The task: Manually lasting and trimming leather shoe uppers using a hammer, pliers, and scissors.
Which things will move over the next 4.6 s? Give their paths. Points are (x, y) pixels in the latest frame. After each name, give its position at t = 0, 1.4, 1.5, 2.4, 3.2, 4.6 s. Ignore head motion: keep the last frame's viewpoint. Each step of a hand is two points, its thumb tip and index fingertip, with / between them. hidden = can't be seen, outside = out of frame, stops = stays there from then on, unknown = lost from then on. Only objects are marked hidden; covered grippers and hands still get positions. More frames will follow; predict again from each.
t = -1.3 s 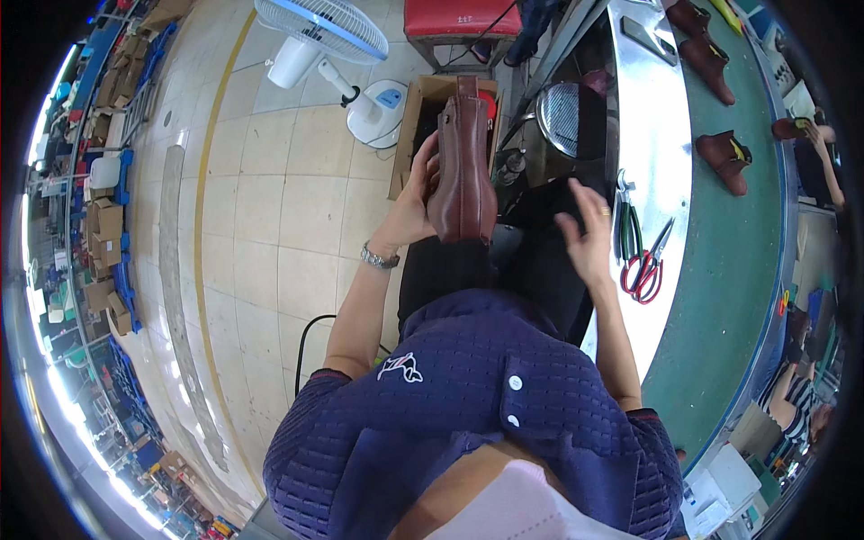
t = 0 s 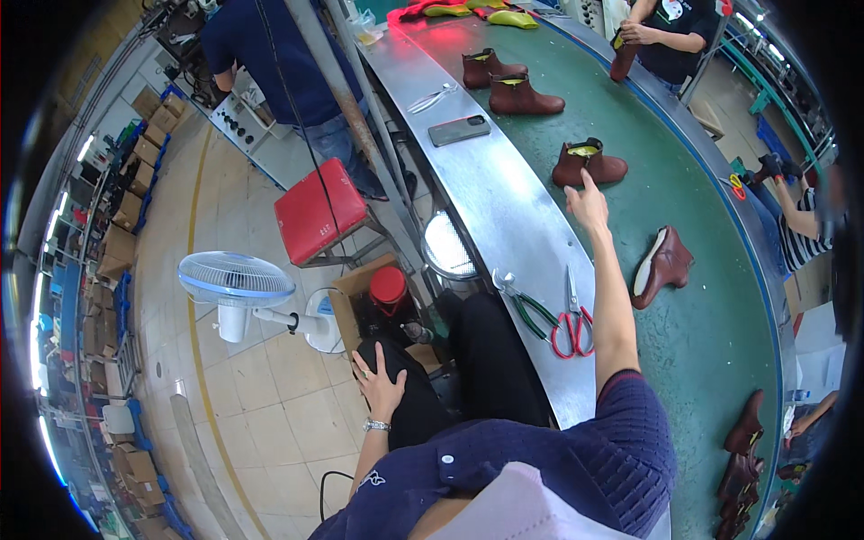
brown leather ankle boot: (589, 166) (436, 351) (418, 351) (443, 360) (456, 362) (471, 341)
green-handled lasting pliers: (522, 302) hidden hidden (468, 334) (446, 326) (402, 274)
left hand: (402, 375)/(375, 344) (450, 408)/(404, 338) (441, 411)/(393, 343) (416, 337)/(405, 314) (407, 305)/(411, 290) (406, 297)/(413, 285)
right hand: (567, 190)/(583, 170) (428, 299)/(422, 296) (458, 299)/(458, 279) (467, 339)/(459, 308) (446, 340)/(440, 311) (419, 289)/(392, 249)

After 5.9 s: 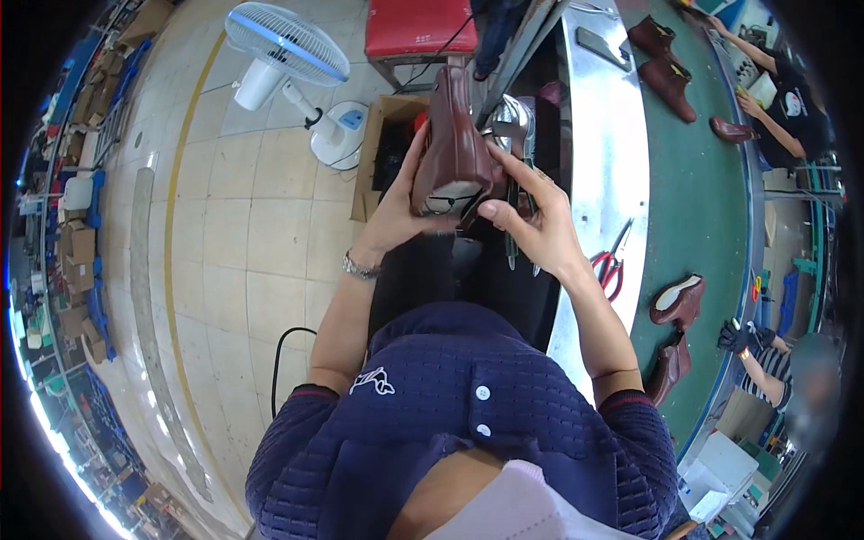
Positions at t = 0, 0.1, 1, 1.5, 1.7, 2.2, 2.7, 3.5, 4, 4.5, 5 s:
brown leather ankle boot: (454, 146) (439, 148) (412, 171) (409, 167) (409, 166) (416, 159) (411, 163) (412, 166) (446, 219) (479, 218) (479, 215)
green-handled lasting pliers: (517, 189) (502, 188) (482, 173) (472, 164) (471, 164) (472, 166) (476, 175) (578, 189) (602, 209) stops
red-handled scissors: (610, 265) (610, 265) (610, 265) (610, 265) (610, 265) (610, 265) (610, 265) (610, 265) (610, 261) (615, 255) (514, 236)
left hand: (460, 225)/(430, 129) (446, 219)/(409, 123) (393, 247)/(386, 130) (426, 154)/(411, 124) (409, 118)/(412, 120) (419, 109)/(419, 117) (344, 152)/(380, 103) (406, 222)/(397, 179) (451, 210)/(446, 195) (473, 202)/(462, 206) (471, 204)/(460, 204)
right hand: (482, 209)/(496, 146) (458, 223)/(476, 152) (424, 248)/(449, 179) (417, 241)/(443, 173) (428, 223)/(448, 161) (439, 187)/(447, 159) (445, 196)/(444, 167) (559, 186)/(603, 163) (605, 270)/(622, 266) (600, 270)/(596, 261) (538, 240)/(493, 273)

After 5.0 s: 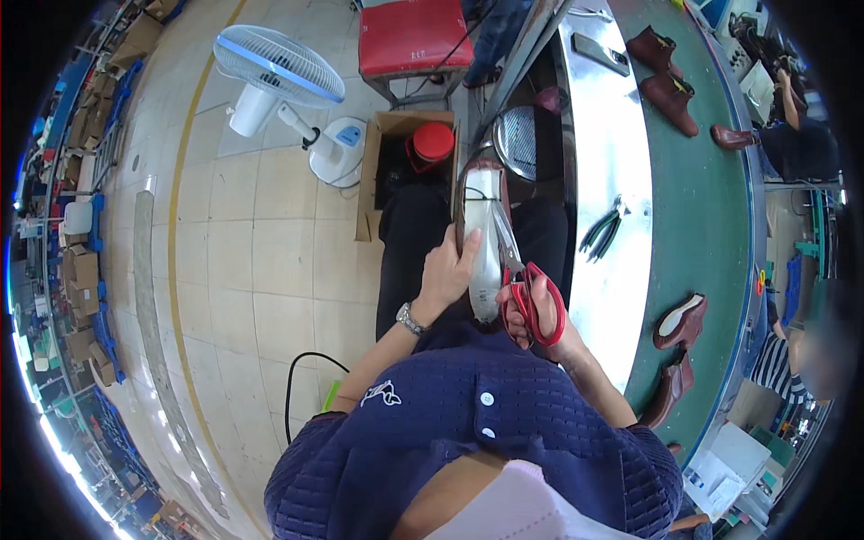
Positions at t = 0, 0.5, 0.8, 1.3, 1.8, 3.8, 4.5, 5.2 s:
green-handled lasting pliers: (605, 228) (605, 228) (605, 228) (605, 228) (604, 226) (499, 261) (461, 198) (464, 222)
red-handled scissors: (522, 281) (537, 283) (600, 289) (612, 288) (612, 303) stops
left hand: (476, 232)/(464, 230) (479, 209)/(460, 182) (485, 155)/(489, 162) (481, 200)/(483, 178) (487, 196)/(476, 189) (472, 240)/(473, 239) (484, 221)/(487, 199) (488, 222)/(483, 191)
right hand: (544, 270)/(500, 300) (531, 281)/(526, 316) (590, 278)/(578, 301) (607, 292)/(620, 290) (585, 221)/(617, 214) (531, 267)/(505, 228) (511, 210)/(478, 171) (517, 220)/(478, 191)

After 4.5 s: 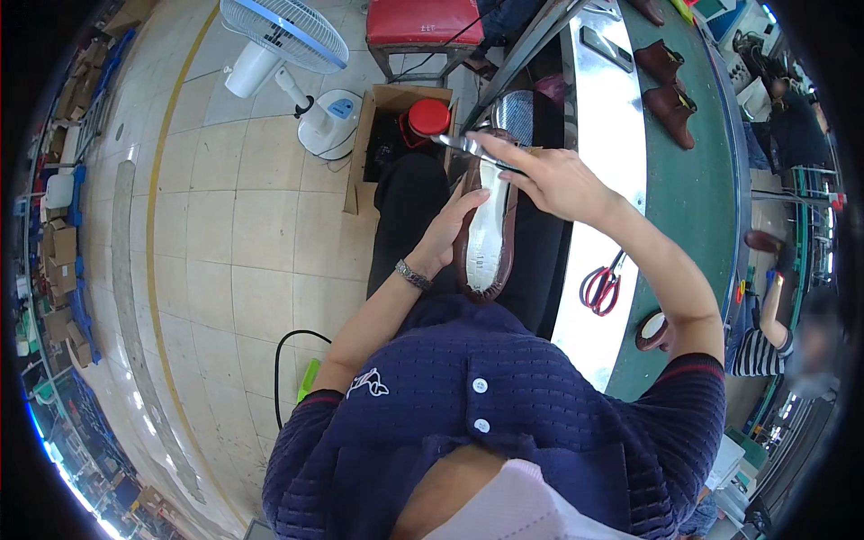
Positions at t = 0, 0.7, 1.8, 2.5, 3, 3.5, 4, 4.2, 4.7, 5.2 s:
brown leather ankle boot: (487, 223) (485, 211) (477, 208) (506, 184) (509, 159) (557, 144) (561, 125) (561, 133) (563, 139) (532, 178)
green-handled lasting pliers: (486, 154) (480, 181) (466, 210) (467, 276) (520, 194) hidden hidden hidden (602, 182) (616, 210)
left hand: (484, 193)/(487, 173) (487, 195)/(481, 167) (476, 253)/(474, 222) (509, 244)/(504, 242) (514, 241)/(495, 229) (579, 153)/(576, 136) (578, 111)/(561, 106) (586, 127)/(566, 119) (576, 132)/(567, 126) (533, 201)/(550, 142)
right hand: (516, 182)/(487, 141) (518, 194)/(484, 161) (503, 224)/(468, 181) (526, 240)/(496, 212) (557, 172)/(561, 125) (614, 190)/(623, 154) (585, 181)/(585, 142) (565, 170)/(562, 135) (604, 207)/(602, 175) (583, 214)/(582, 179)

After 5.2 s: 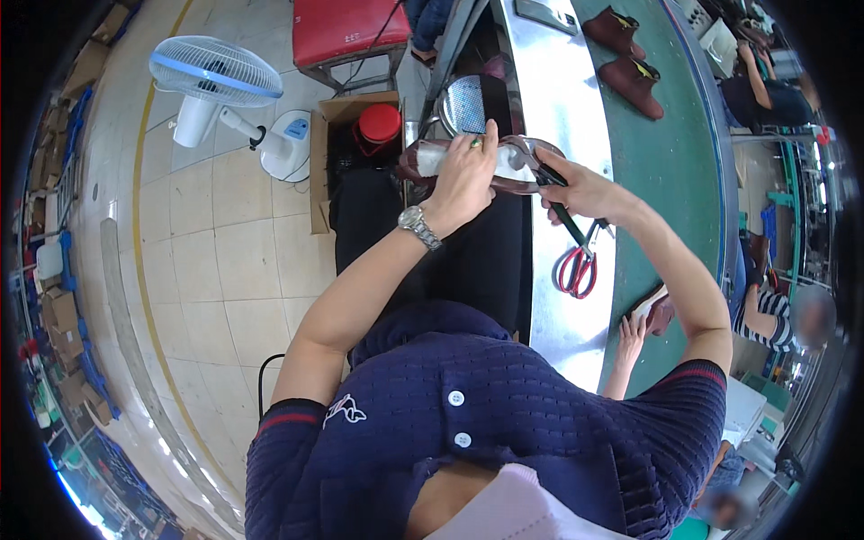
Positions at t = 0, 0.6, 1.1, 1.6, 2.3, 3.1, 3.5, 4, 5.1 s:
brown leather ankle boot: (479, 165) (482, 164) (480, 155) (470, 151) (483, 146) (474, 146) (474, 142) (468, 160) (356, 169)
green-handled lasting pliers: (553, 189) (539, 181) (557, 129) (544, 148) (521, 149) (482, 139) (488, 128) (522, 136) (469, 198)
left hand: (486, 189)/(490, 123) (485, 191)/(494, 145) (492, 184)/(492, 140) (487, 179)/(486, 137) (471, 176)/(468, 128) (439, 175)/(434, 132) (449, 157)/(443, 138) (447, 192)/(414, 127) (386, 235)/(319, 147)
right hand: (539, 193)/(535, 155) (549, 196)/(543, 157) (544, 161)/(549, 122) (537, 160)/(537, 120) (522, 165)/(516, 121) (489, 159)/(482, 109) (486, 153)/(485, 106) (526, 149)/(517, 113) (463, 220)/(465, 174)

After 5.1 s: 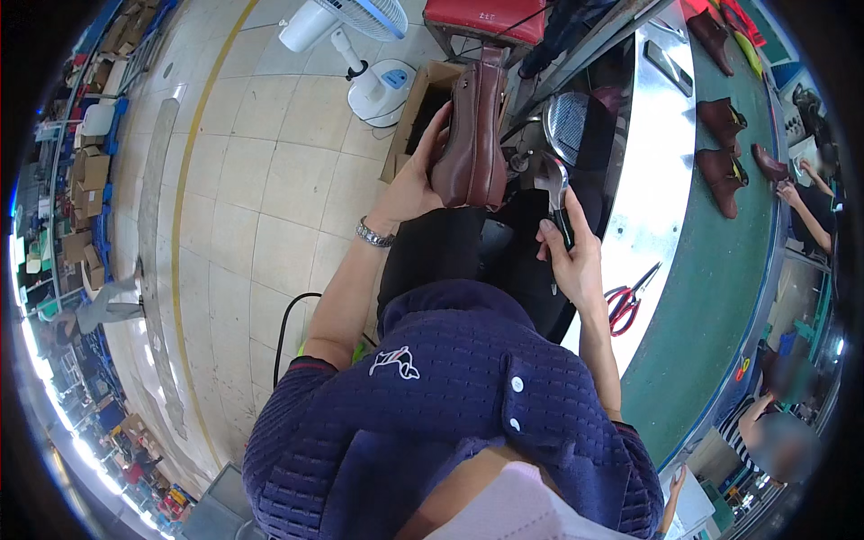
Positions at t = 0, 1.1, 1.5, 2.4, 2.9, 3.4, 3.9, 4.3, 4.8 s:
brown leather ankle boot: (471, 138) (463, 140) (463, 138) (490, 157) (500, 151) (506, 144) (496, 140) (505, 136) (502, 117)
green-handled lasting pliers: (559, 209) (637, 197) (628, 229) (637, 221) (637, 221) (637, 221) (637, 221) hidden hidden
left hand: (475, 210)/(443, 103) (464, 202)/(440, 107) (468, 199)/(440, 106) (479, 229)/(465, 137) (514, 220)/(481, 134) (505, 212)/(483, 120) (496, 219)/(470, 134) (509, 210)/(484, 134) (508, 192)/(467, 100)
right hand: (547, 227)/(564, 186) (620, 215)/(649, 184) (621, 240)/(637, 221) (497, 196)/(486, 148) (511, 184)/(511, 152) (522, 159)/(511, 121) (517, 137)/(519, 71) (525, 124)/(530, 63) (533, 103)/(538, 41)

